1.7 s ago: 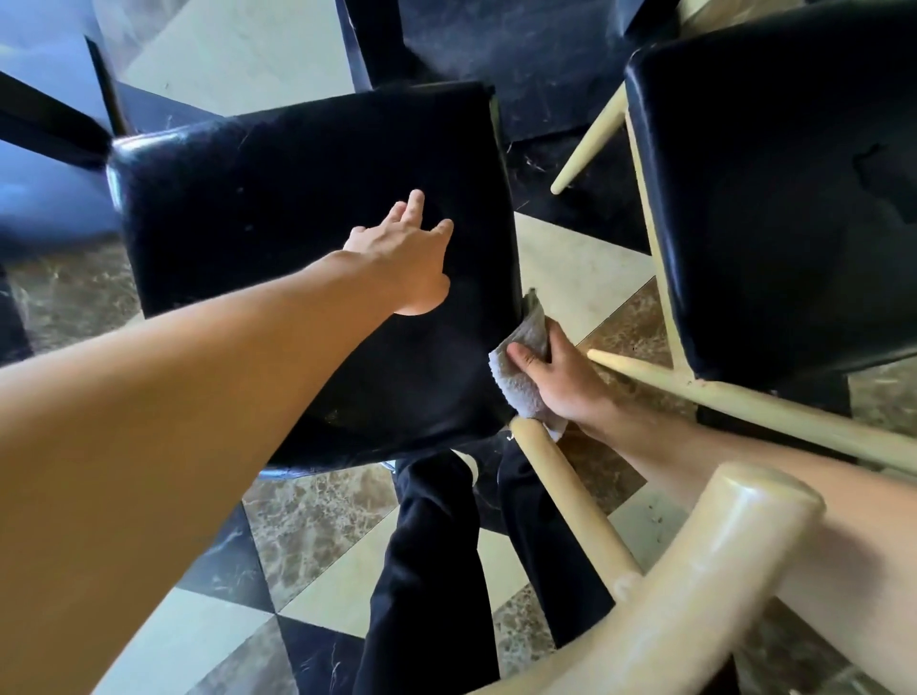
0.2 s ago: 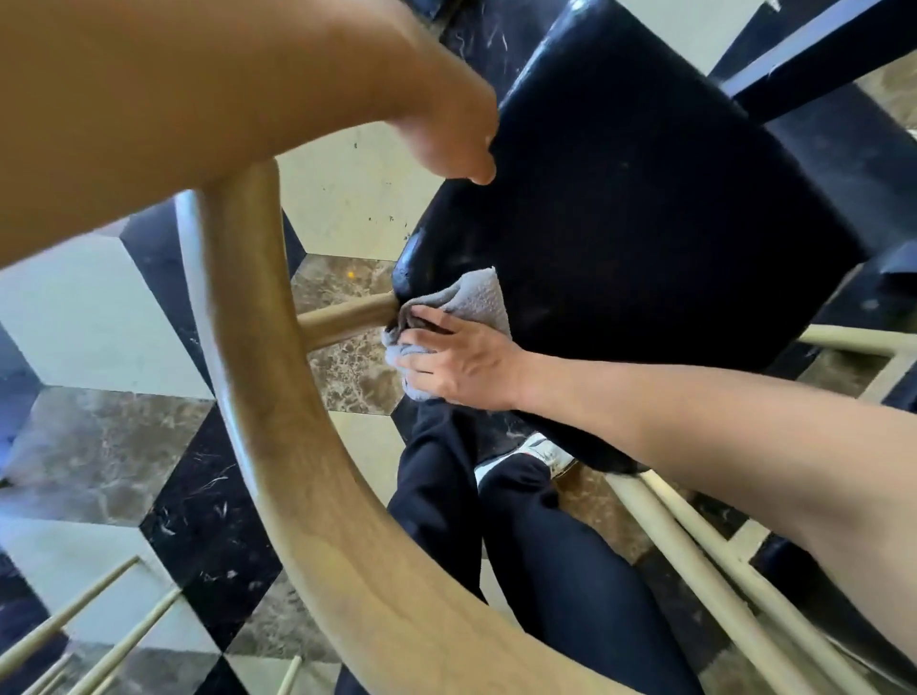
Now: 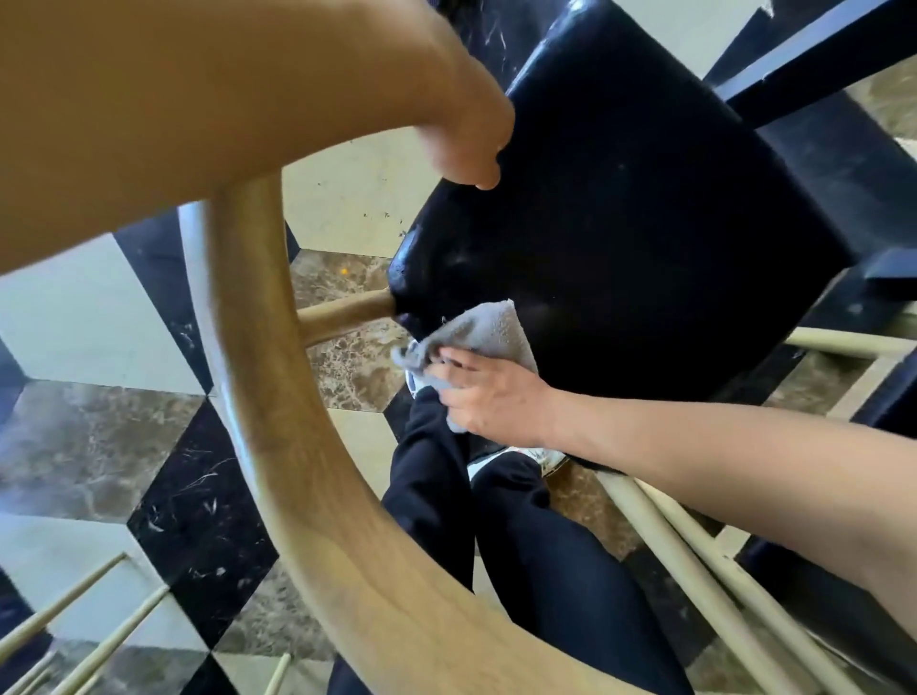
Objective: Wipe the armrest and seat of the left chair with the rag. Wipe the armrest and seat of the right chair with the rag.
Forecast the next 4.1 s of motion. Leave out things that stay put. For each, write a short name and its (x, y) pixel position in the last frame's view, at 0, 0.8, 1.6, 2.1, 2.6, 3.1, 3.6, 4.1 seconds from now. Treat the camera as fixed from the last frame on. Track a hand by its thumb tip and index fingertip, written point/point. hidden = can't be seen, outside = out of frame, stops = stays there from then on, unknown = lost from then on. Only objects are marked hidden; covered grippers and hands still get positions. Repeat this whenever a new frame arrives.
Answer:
grey cloth rag: hidden hidden (493, 299) (631, 114) (685, 360) outside outside outside

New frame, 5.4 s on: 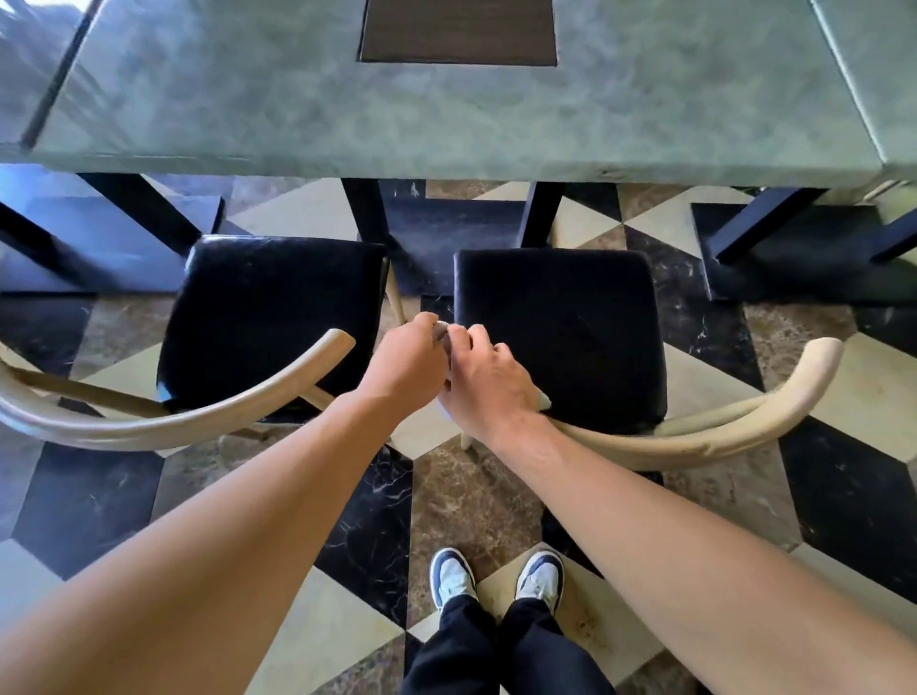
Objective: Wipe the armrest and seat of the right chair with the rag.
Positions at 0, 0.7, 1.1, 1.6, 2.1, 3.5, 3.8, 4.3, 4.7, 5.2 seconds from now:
grey cloth rag: (447, 344) (687, 431) (688, 423) (779, 373) (783, 349) (698, 334) (507, 313) (400, 367) (448, 342) (496, 385)
left hand: (432, 337)/(440, 333) (594, 358)/(584, 372) (623, 414)/(615, 412) (624, 385)/(614, 408) (618, 390)/(612, 413) (644, 397)/(619, 415) (629, 396)/(612, 409) (407, 424)/(392, 448) (393, 400)/(382, 428) (466, 306)/(455, 333)
right hand: (434, 366)/(456, 338) (689, 423)/(693, 414) (669, 446)/(678, 433) (790, 370)/(780, 367) (794, 334)/(791, 349) (699, 315)/(700, 342) (510, 282)/(502, 298) (407, 370)/(416, 356) (431, 319)/(436, 333) (472, 352)/(457, 380)

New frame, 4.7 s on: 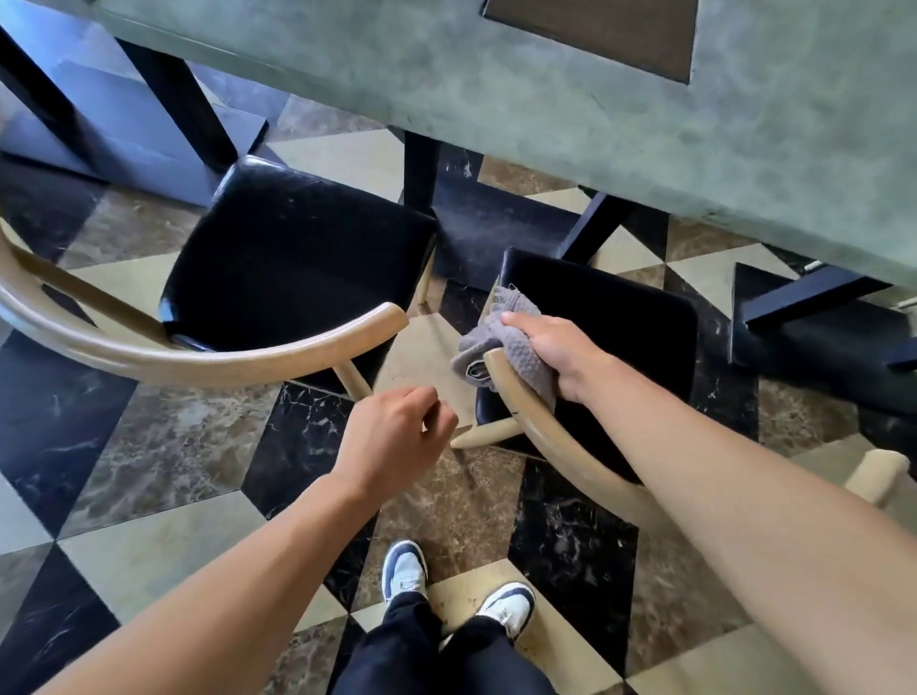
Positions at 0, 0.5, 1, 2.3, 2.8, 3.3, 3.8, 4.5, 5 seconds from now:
grey cloth rag: (504, 348) (541, 407) hidden (535, 413) (669, 477) (548, 410) (785, 467) (827, 476) (749, 512)
left hand: (441, 400)/(424, 427) (541, 318)/(523, 344) (514, 318)/(512, 339) (513, 322)/(506, 341) (515, 319)/(510, 341) (505, 314)/(510, 341) (527, 316)/(512, 342) (680, 410)/(662, 415) (638, 412)/(615, 404)
right hand: (494, 320)/(492, 335) (525, 365)/(500, 390) (487, 398)/(486, 419) (504, 381)/(494, 412) (677, 488)/(683, 502) (550, 396)/(525, 411) (786, 464)/(821, 487) (824, 470)/(858, 488) (752, 518)/(733, 518)

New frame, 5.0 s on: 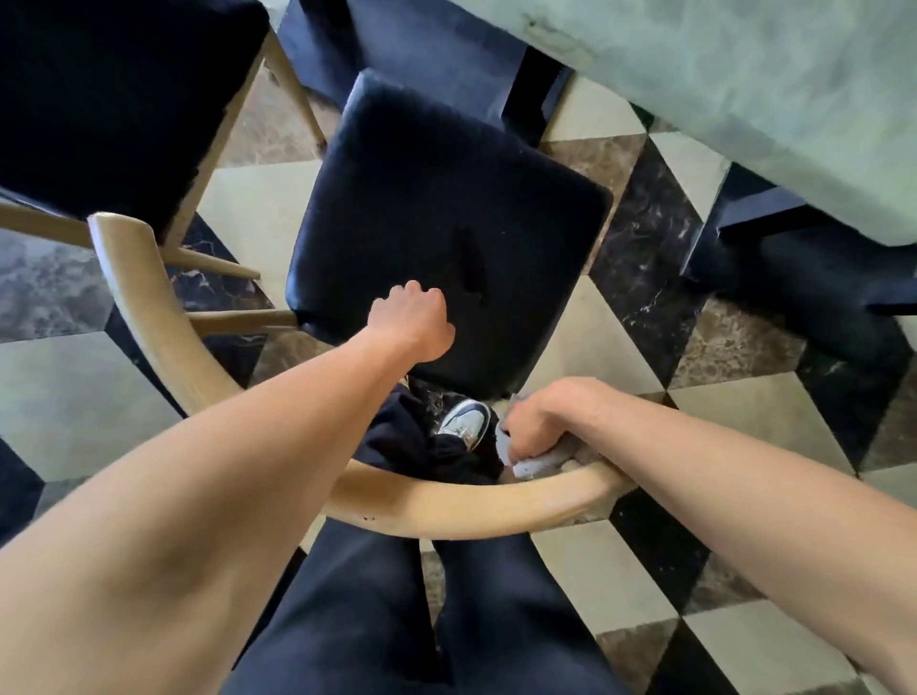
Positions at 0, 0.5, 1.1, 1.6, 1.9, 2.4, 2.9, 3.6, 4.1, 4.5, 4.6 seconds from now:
grey cloth rag: (530, 454) (511, 434) (503, 396) (597, 197) (596, 209) (530, 158) (382, 90) (377, 99) (460, 116) (426, 111) (452, 120)
left hand: (444, 324)/(429, 310) (407, 297)/(395, 281) (421, 267)/(410, 264) (460, 228)/(456, 221) (473, 199)/(466, 177) (394, 188)/(369, 138) (324, 137)/(317, 137) (283, 147)/(281, 145) (320, 149)/(323, 130) (362, 156)/(351, 147) (368, 159)/(352, 149)
right hand: (522, 462)/(519, 455) (507, 427)/(509, 423) (505, 392)/(501, 394) (605, 183)/(607, 193) (606, 184)/(606, 197) (516, 132)/(524, 143) (340, 114)/(345, 100) (337, 125)/(343, 111) (430, 137)/(440, 104) (398, 131)/(400, 96) (429, 146)/(430, 109)

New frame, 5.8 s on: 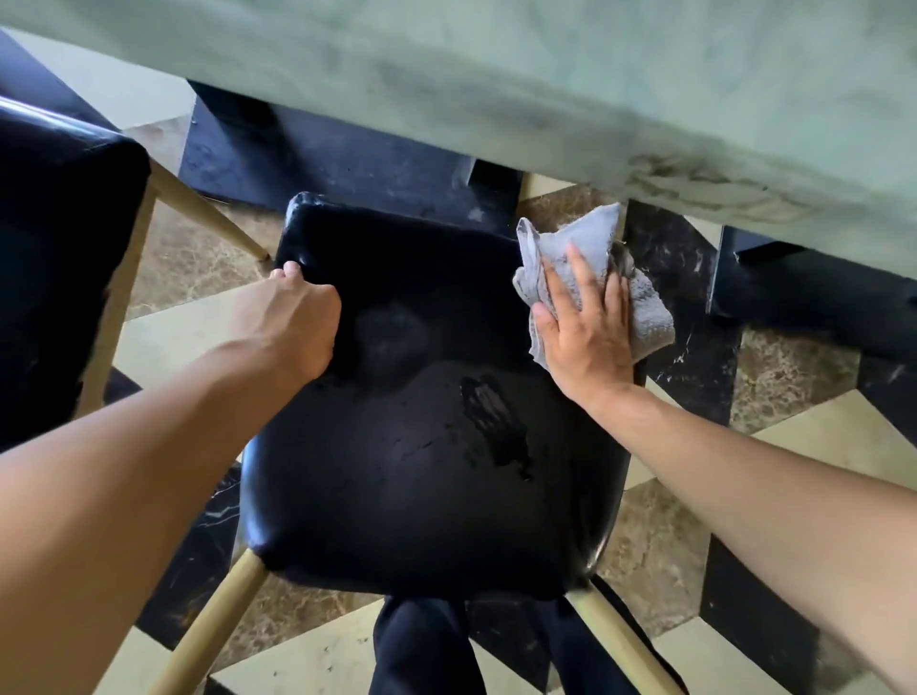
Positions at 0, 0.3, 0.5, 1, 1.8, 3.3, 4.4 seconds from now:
grey cloth rag: (590, 284) (452, 260) (406, 261) (618, 301) (639, 312) (405, 335) (266, 425)
left hand: (316, 333)/(303, 311) (306, 338)/(298, 309) (312, 339)/(296, 301) (381, 353)/(356, 296) (410, 381)/(405, 319) (199, 355)/(253, 337) (88, 427)/(152, 387)
right hand: (540, 306)/(551, 265) (399, 276)/(404, 232) (379, 314)/(364, 262) (576, 313)/(582, 273) (608, 326)/(621, 297) (385, 394)/(381, 325) (240, 495)/(244, 469)

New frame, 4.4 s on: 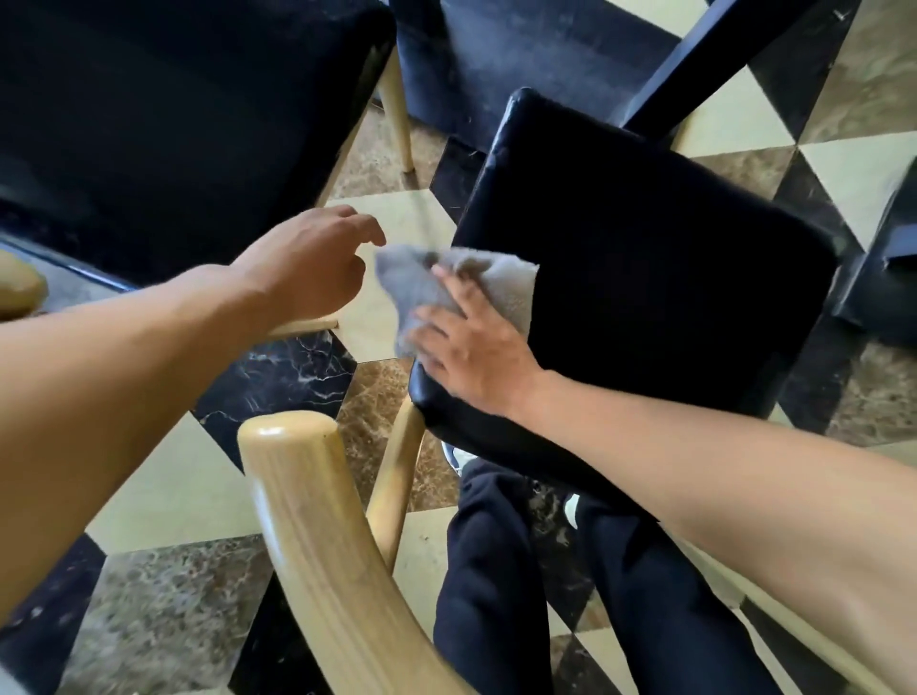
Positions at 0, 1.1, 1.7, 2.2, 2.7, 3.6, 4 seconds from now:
grey cloth rag: (453, 295) (485, 359) (485, 414) (605, 468) (583, 459) (657, 477) (667, 484)
left hand: (340, 249)/(383, 232) (384, 351)/(404, 327) unknown
right hand: (425, 348)/(421, 332) (491, 412)/(461, 382) (515, 459)/(474, 446) (657, 511)/(623, 511) (608, 501)/(576, 493) (674, 524)/(645, 505) (708, 528)/(665, 519)

